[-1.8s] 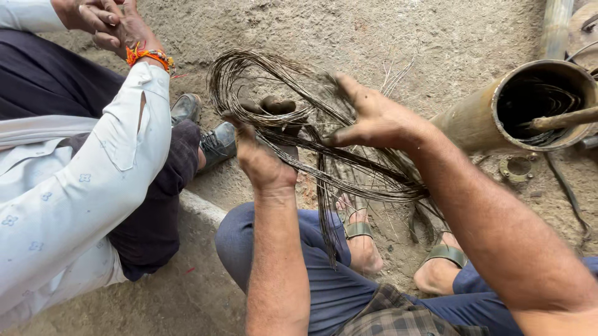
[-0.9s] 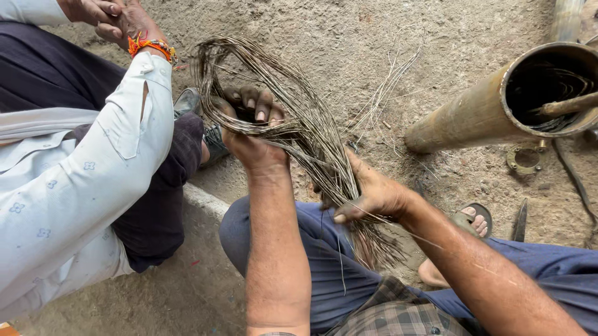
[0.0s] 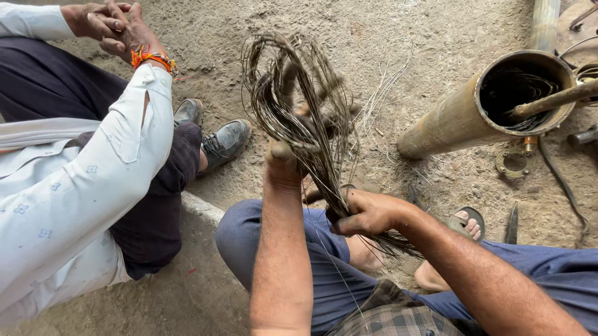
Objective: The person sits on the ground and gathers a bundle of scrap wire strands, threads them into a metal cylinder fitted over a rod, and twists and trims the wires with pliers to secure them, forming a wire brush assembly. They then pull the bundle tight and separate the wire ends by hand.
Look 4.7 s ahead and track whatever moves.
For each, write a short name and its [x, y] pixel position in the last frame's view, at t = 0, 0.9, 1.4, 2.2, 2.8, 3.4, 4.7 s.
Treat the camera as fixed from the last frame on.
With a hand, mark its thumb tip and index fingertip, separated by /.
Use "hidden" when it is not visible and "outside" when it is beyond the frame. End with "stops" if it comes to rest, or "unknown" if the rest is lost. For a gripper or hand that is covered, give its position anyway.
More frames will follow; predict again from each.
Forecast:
looped bundle of dark scrap wire: [308, 140] [304, 134] [319, 133] [315, 129] [422, 129] [435, 131] [417, 126]
bunch of thin white strands: [377, 98] [377, 98] [377, 98] [377, 98] [377, 98] [376, 88] [350, 98]
left hand: [270, 142]/[306, 112] [290, 122]/[301, 109] [318, 139]/[298, 99] [292, 111]/[305, 102] [376, 89]/[341, 73] [413, 151]/[379, 108] [360, 112]/[369, 124]
right hand: [339, 231]/[317, 204] [315, 195]/[312, 159] [328, 203]/[325, 200] [348, 172]/[348, 164] [406, 165]/[406, 165] [415, 175]/[417, 181] [392, 166]/[402, 161]

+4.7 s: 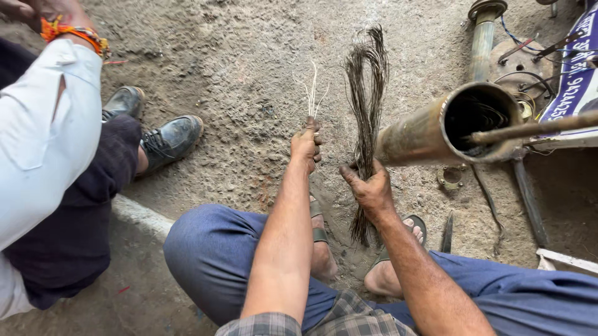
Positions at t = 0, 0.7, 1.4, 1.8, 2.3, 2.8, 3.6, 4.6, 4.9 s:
looped bundle of dark scrap wire: [366, 131] [367, 137] [360, 124] [354, 123] [336, 163] [392, 153] [359, 228] [408, 103] [370, 91]
bunch of thin white strands: [311, 101] [308, 109] [299, 113] [321, 119] [342, 160] [330, 166] [365, 223] [357, 209] [146, 208]
left hand: [313, 112]/[320, 124] [307, 131]/[295, 131] [278, 123]/[307, 96] [333, 126]/[327, 109] [329, 88]/[321, 86] [304, 110]/[313, 114] [357, 169]/[344, 174] [350, 137]/[363, 150] [283, 205]/[279, 192]
right hand: [342, 169]/[351, 164] [341, 173]/[350, 168] [327, 179]/[339, 156] [334, 172]/[342, 153] [375, 183]/[374, 175] [416, 226]/[416, 214] [434, 258]/[437, 242] [388, 145]/[377, 149] [354, 138]/[358, 138]

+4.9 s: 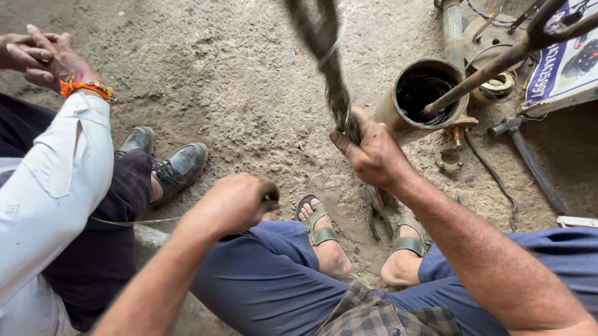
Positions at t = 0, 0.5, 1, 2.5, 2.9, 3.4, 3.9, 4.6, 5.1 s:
looped bundle of dark scrap wire: [336, 89] [323, 246] [319, 195] [311, 97] stops
bunch of thin white strands: [154, 220] [333, 236] [303, 193] [322, 84] stops
hollow metal cylinder: [404, 112] [404, 112] [404, 112] [404, 112] [405, 106] [391, 115] [394, 109] [397, 107] [401, 108]
left hand: [280, 206]/[276, 196] [273, 147]/[270, 142] [284, 145]/[281, 142] [463, 153]/[428, 43] [417, 132]/[440, 25] [390, 153]/[397, 39] [404, 154]/[396, 45] [404, 155]/[389, 44] [404, 157]/[387, 45]
right hand: [332, 133]/[338, 133] [395, 201]/[392, 186] [383, 203]/[379, 191] [454, 148]/[455, 125] [433, 121]/[434, 66] [399, 115]/[413, 75] [466, 120]/[427, 102] [439, 162]/[402, 112] [441, 134]/[413, 121]

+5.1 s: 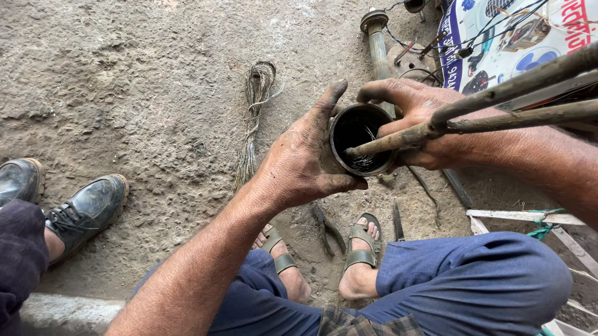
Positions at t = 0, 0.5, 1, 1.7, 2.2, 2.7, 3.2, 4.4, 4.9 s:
left hand: [362, 189]/[338, 78] [364, 185]/[342, 75] [359, 188]/[342, 76] [352, 190]/[347, 116] [356, 189]/[343, 106] [353, 189]/[338, 117] [357, 185]/[340, 115] [352, 186]/[340, 113] [349, 186]/[334, 118]
right hand: [390, 162]/[365, 151] [389, 177]/[360, 149] [403, 140]/[395, 130] [378, 123]/[318, 113] [374, 137]/[343, 100] [371, 131]/[323, 106] [378, 137]/[330, 108] [371, 145]/[340, 110] [366, 124]/[340, 105]

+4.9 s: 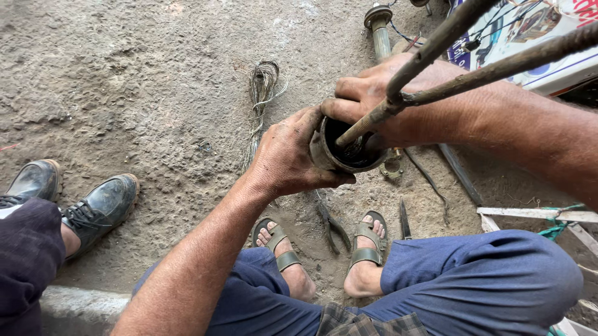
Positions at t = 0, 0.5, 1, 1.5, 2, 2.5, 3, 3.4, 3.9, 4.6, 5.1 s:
hollow metal cylinder: [346, 147] [347, 151] [350, 152] [351, 150] [349, 150] [350, 150] [339, 146] [346, 140] [332, 149] [269, 150] [236, 135]
forked metal rod: [367, 121] [367, 121] [367, 121] [367, 121] [367, 121] [367, 121] [367, 121] [367, 121] [361, 101] [154, 60] [91, 43]
left hand: [349, 184]/[333, 117] [352, 183]/[335, 112] [347, 190]/[333, 123] [352, 184]/[336, 116] [350, 185]/[333, 118] [349, 186]/[327, 122] [345, 182]/[322, 115] [360, 150]/[330, 100] [342, 148]/[322, 90] [174, 50]/[214, 72] [104, 32]/[137, 49]
right hand: [364, 122]/[338, 104] [360, 127]/[329, 112] [347, 134]/[293, 102] [355, 138]/[330, 108] [351, 132]/[308, 104] [344, 141]/[307, 97] [349, 130]/[314, 102] [391, 165]/[369, 97] [302, 178]/[362, 116] [296, 178]/[313, 145] [291, 197]/[310, 155]

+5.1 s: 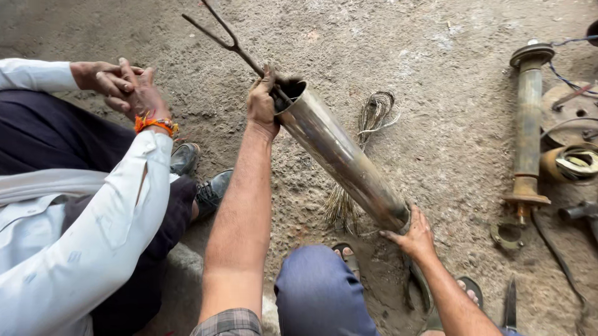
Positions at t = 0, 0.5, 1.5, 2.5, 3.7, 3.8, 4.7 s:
hollow metal cylinder: [343, 159] [337, 169] [353, 192] [354, 194] [352, 194] [352, 196] [338, 187]
forked metal rod: [260, 73] [252, 109] [269, 137] [465, 261] [448, 241] [442, 239] [460, 237]
left hand: [267, 61]/[285, 75] [262, 105]/[271, 115] [276, 140]/[278, 151] [286, 154]/[288, 150] [281, 140]/[284, 145] [278, 138]/[271, 146] [254, 132]/[259, 140]
right hand: [378, 230]/[412, 193] [387, 234]/[406, 193] [442, 255]/[441, 245] [477, 278]/[476, 265] [457, 254]/[446, 251] [434, 246]/[448, 238] [413, 250]/[417, 234]

